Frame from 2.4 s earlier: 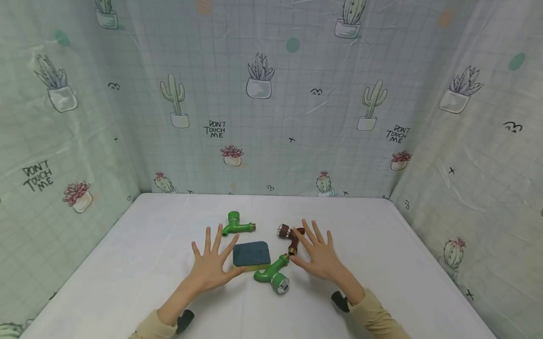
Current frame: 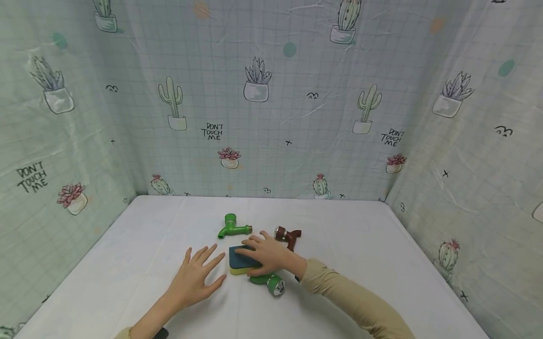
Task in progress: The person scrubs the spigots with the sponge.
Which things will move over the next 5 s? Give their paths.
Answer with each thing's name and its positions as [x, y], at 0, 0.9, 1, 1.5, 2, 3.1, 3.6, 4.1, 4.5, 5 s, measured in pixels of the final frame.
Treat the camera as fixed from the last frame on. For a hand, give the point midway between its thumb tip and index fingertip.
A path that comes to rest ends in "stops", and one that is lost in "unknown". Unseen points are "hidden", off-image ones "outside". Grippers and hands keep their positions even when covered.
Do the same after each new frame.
blue and yellow sponge: [246, 259] [253, 253] [256, 252] [274, 252] [290, 253] [314, 257] [311, 259] [314, 259] [312, 255] [297, 245]
green spigot with chrome cap: [268, 281] [268, 281] [268, 281] [268, 281] [268, 281] [273, 272] [272, 271] [272, 270] [268, 263] [266, 252]
left hand: [223, 266] [225, 269] [226, 269] [234, 269] [246, 269] [278, 286] [277, 288] [277, 286] [273, 269] [259, 235]
right hand: [239, 264] [244, 258] [248, 257] [266, 256] [279, 259] [304, 260] [302, 263] [302, 262] [299, 258] [286, 248]

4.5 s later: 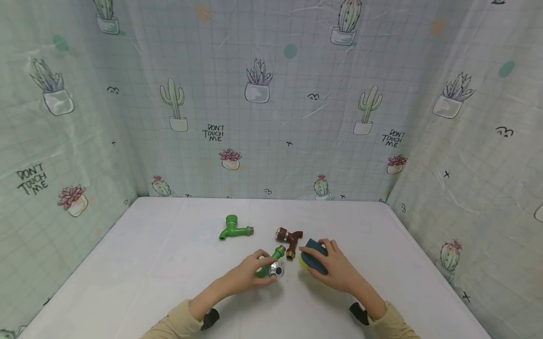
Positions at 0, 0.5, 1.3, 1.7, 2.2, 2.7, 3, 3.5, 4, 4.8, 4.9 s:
blue and yellow sponge: [315, 256] [299, 246] [295, 241] [282, 256] [282, 255] [287, 255] [294, 247] [286, 247] [282, 250] [301, 248] [305, 242]
green spigot with chrome cap: [271, 265] [269, 253] [268, 255] [262, 255] [262, 255] [262, 254] [263, 254] [264, 262] [260, 259] [256, 250] [255, 250]
left hand: [276, 271] [261, 236] [258, 239] [256, 241] [255, 241] [254, 242] [254, 244] [259, 247] [255, 243] [246, 237] [245, 236]
right hand: [302, 260] [289, 250] [284, 245] [272, 265] [271, 262] [275, 265] [281, 263] [272, 256] [272, 254] [289, 254] [291, 250]

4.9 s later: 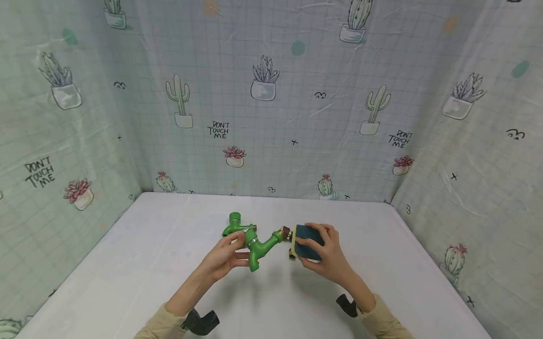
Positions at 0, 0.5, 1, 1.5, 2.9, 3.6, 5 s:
blue and yellow sponge: [309, 242] [306, 247] [304, 244] [308, 240] [283, 257] [303, 237] [289, 261]
green spigot with chrome cap: [259, 249] [261, 252] [263, 254] [270, 254] [262, 249] [277, 263] [269, 247]
left hand: [249, 234] [251, 239] [252, 241] [257, 242] [262, 243] [269, 259] [258, 245]
right hand: [294, 250] [295, 253] [293, 252] [297, 247] [271, 263] [291, 242] [277, 266]

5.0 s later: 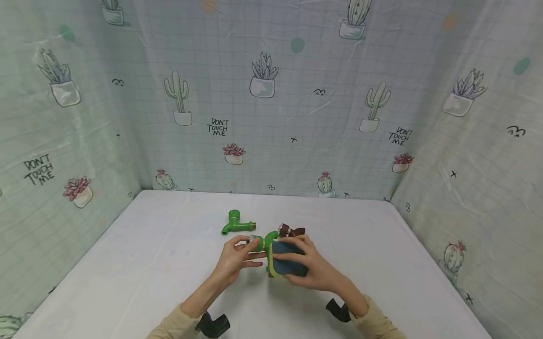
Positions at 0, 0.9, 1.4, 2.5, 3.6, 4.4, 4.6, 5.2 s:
blue and yellow sponge: [288, 259] [292, 250] [292, 247] [292, 240] [294, 251] [310, 228] [303, 235] [300, 239]
green spigot with chrome cap: [267, 245] [271, 253] [270, 256] [271, 246] [267, 240] [260, 239] stops
right hand: [276, 264] [282, 260] [284, 258] [283, 245] [284, 255] [298, 231] [292, 239] [290, 242]

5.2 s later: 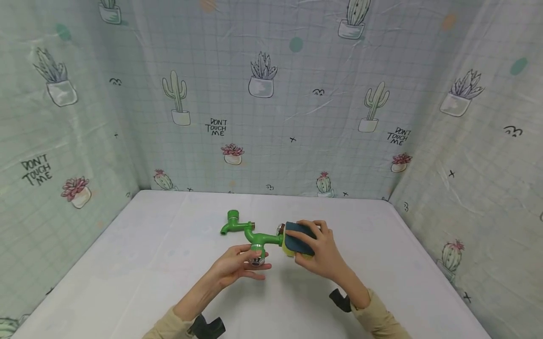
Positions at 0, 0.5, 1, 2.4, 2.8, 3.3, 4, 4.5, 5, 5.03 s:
blue and yellow sponge: [300, 239] [303, 237] [300, 243] [303, 241] [298, 239] [307, 236] [294, 247] [298, 258] [289, 251] [289, 254]
green spigot with chrome cap: [259, 241] [259, 239] [259, 240] [278, 263] [283, 269] [282, 271] [277, 269] [271, 256] [273, 267] [272, 266]
left hand: [261, 252] [261, 247] [258, 247] [271, 264] [276, 268] [275, 273] [270, 264] [264, 257] [271, 263] [270, 261]
right hand: [289, 243] [294, 241] [290, 254] [292, 250] [289, 243] [297, 241] [285, 254] [286, 265] [278, 259] [279, 261]

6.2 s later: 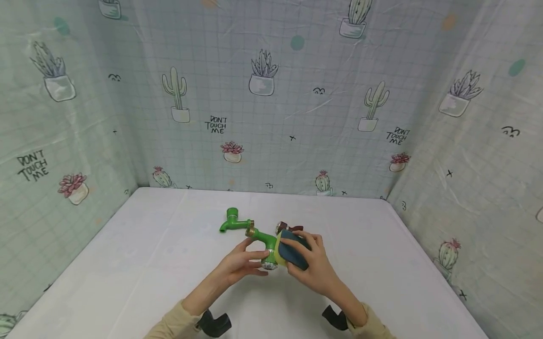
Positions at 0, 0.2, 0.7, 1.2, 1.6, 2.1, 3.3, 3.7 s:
blue and yellow sponge: [293, 250] [294, 245] [297, 242] [291, 245] [288, 266] [294, 253] [289, 252] [302, 245]
green spigot with chrome cap: [269, 245] [272, 250] [272, 257] [273, 262] [261, 255] [262, 250] [261, 248] [262, 246]
left hand: [261, 244] [262, 241] [261, 254] [270, 260] [261, 251] [259, 247] stops
right hand: [282, 253] [284, 249] [287, 244] [281, 249] [278, 273] [283, 259] [279, 262] [293, 251]

